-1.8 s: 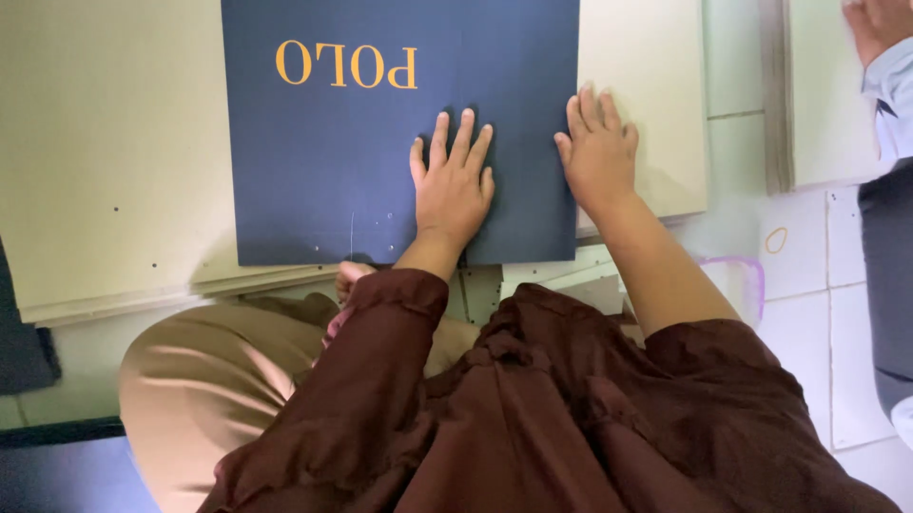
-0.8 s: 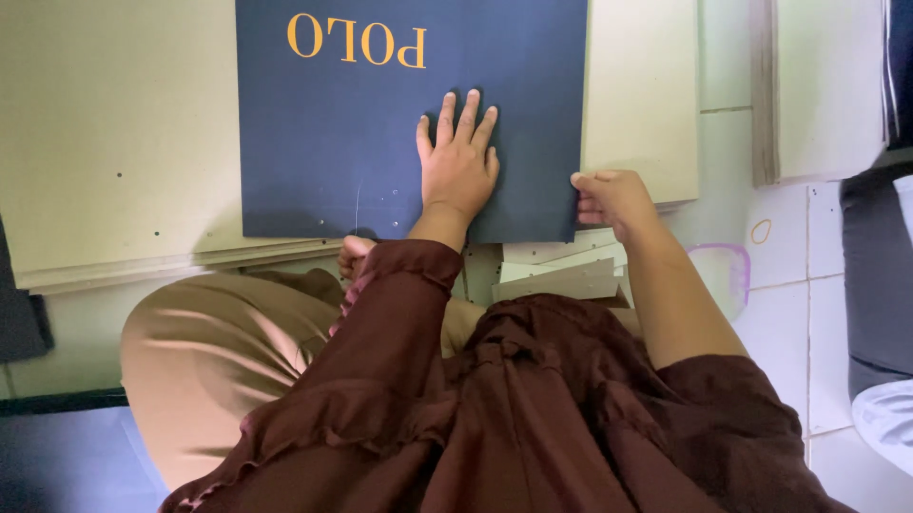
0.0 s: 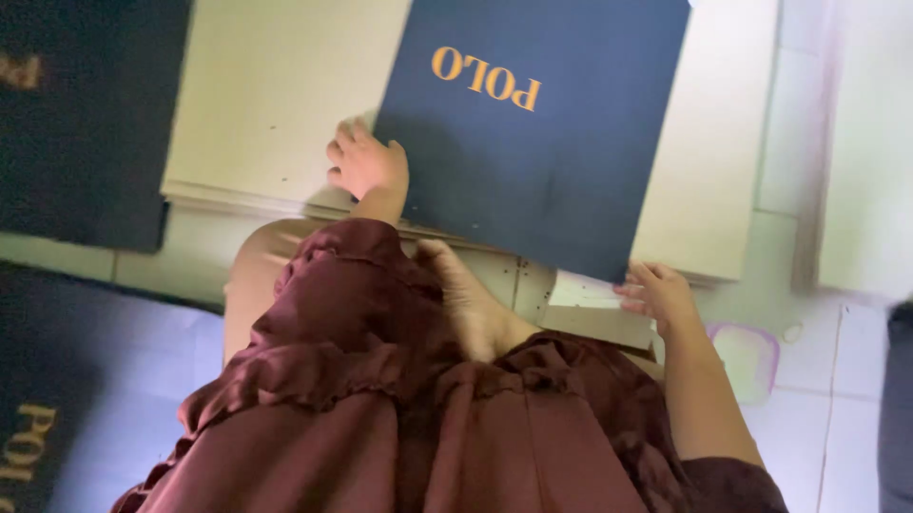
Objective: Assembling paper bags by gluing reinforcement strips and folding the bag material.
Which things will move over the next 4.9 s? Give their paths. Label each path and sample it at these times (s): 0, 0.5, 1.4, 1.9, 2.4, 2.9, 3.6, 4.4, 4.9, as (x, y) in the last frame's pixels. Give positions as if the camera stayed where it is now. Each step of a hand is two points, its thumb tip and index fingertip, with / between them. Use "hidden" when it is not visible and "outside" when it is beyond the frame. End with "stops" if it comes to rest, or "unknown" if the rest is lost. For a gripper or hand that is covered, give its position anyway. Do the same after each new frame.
navy POLO paper bag: (535, 97) (507, 151) outside outside outside outside outside outside outside
stack of navy POLO paper bags: (71, 399) (71, 399) (71, 399) (53, 460) (38, 512) outside outside hidden hidden
left hand: (391, 152)/(362, 121) (389, 222)/(393, 214) outside outside outside outside outside outside outside
right hand: (635, 267)/(630, 272) (641, 280)/(663, 266) (265, 443)/(248, 428) (211, 459)/(182, 421) (217, 436)/(198, 402) (202, 437)/(205, 407) (171, 496)/(176, 467) (170, 468)/(171, 416) (355, 418)/(348, 385)

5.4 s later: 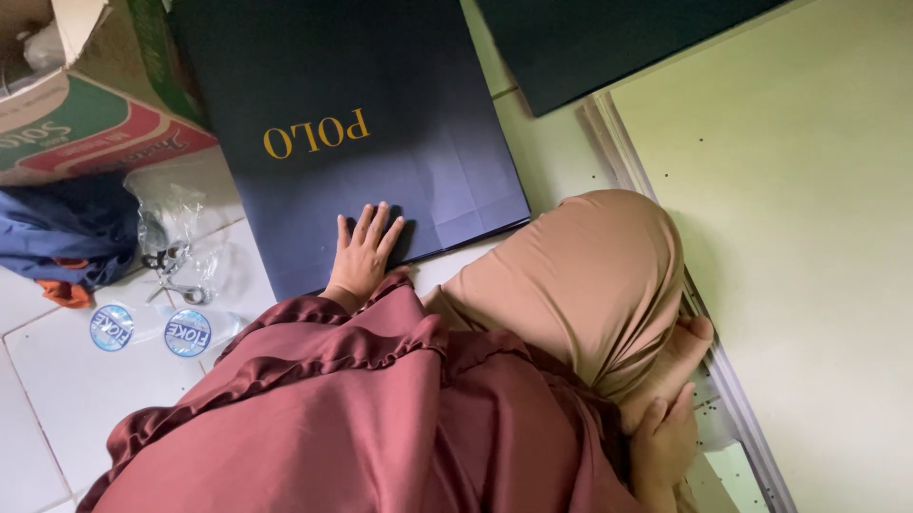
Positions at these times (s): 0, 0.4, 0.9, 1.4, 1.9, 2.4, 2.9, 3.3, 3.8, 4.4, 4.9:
large cream sheet with navy underside: (799, 214) (799, 214) (799, 214) outside outside outside outside outside outside outside outside
left hand: (405, 267)/(397, 215) (416, 259)/(400, 210) (438, 261)/(421, 212) (448, 243)/(439, 199) (666, 120)/(676, 112) (785, 65)/(765, 78) (755, 66)/(737, 86) (763, 100)/(771, 97) (759, 114)/(760, 113) (748, 75)/(741, 64) (893, 253)/(822, 236)
right hand: (660, 403)/(691, 388) (670, 394)/(701, 382) (824, 393)/(872, 357) (838, 398)/(849, 380) outside (810, 291)/(821, 283) (747, 118)/(772, 102) (793, 121)/(781, 117) (770, 128)/(771, 118) (808, 232)/(823, 204) outside

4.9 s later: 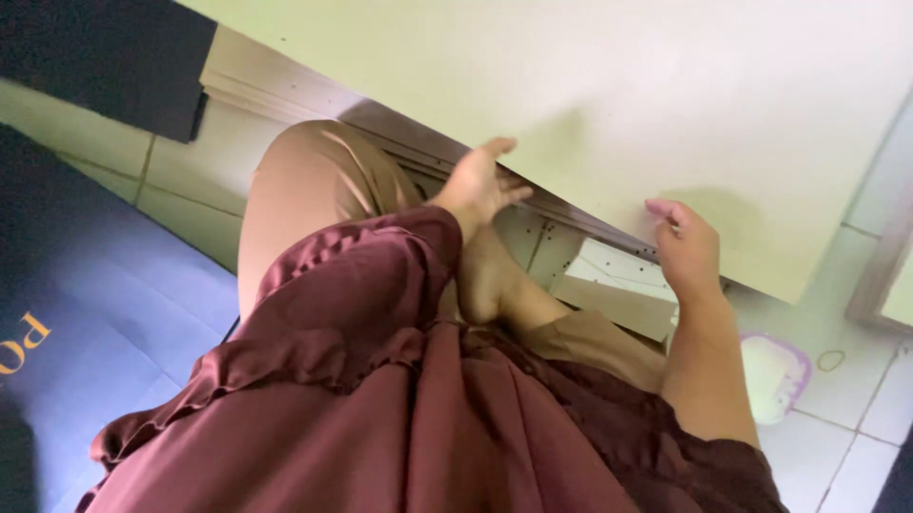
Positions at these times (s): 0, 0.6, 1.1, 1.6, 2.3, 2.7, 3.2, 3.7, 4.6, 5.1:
large cream sheet with navy underside: (599, 86) (557, 83) (554, 86) (550, 89) (555, 88) (562, 91) (568, 97) (589, 87) stops
cardboard reinforcement strip: hidden hidden hidden hidden hidden hidden hidden hidden (687, 248) (638, 242)
cardboard reinforcement strip: hidden hidden hidden hidden hidden hidden hidden hidden (721, 296) (757, 252)
thin glue brush: hidden (784, 424) (784, 424) (784, 424) (784, 424) (784, 424) (784, 424) (784, 424) (784, 424) (805, 429)
left hand: (511, 137)/(488, 151) (578, 218)/(580, 194) (598, 213)/(597, 212) (622, 260)/(631, 234) (655, 253)/(654, 244) (652, 252)/(646, 249) (642, 278)/(634, 276) (578, 299)/(577, 289) (640, 283)/(637, 280) (595, 284)/(606, 268)
right hand: (654, 224)/(645, 204) (609, 214)/(609, 205) (620, 214)/(622, 211) (704, 262)/(702, 241) (686, 256)/(688, 246) (690, 261)/(691, 254) (690, 265)/(700, 262) (635, 322)/(649, 293) (714, 272)/(701, 267) (751, 244)/(751, 249)

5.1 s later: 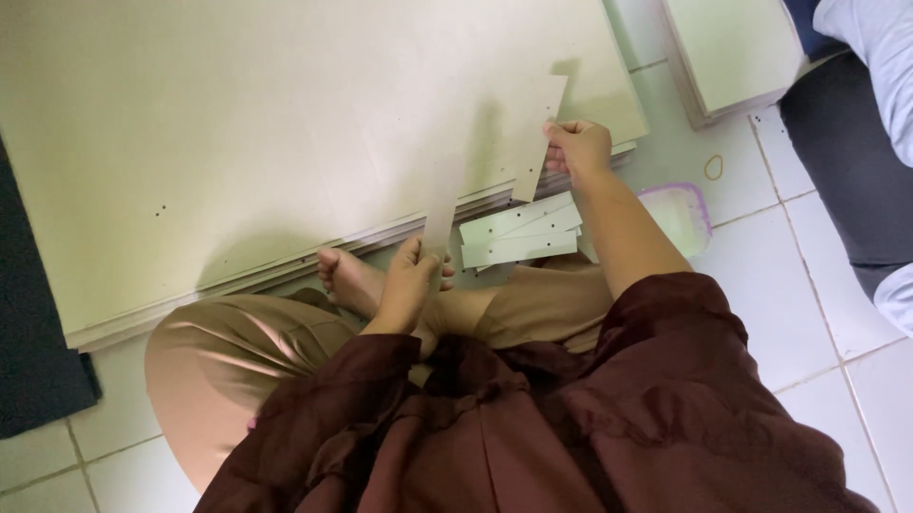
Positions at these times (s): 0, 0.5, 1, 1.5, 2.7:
cardboard reinforcement strip: (444, 204) (430, 241) (419, 266) (419, 271) (440, 195)
thin glue brush: (670, 247) (690, 237) (725, 243) (736, 241) (750, 226)
left hand: (436, 262)/(440, 241) (415, 285)/(419, 269) (396, 304)/(402, 288) (398, 315)/(402, 298) (398, 249)/(402, 238)
right hand: (551, 127)/(558, 129) (697, 245)/(716, 244) (751, 264)/(750, 260) (759, 264)/(758, 265) (750, 259)/(745, 257)

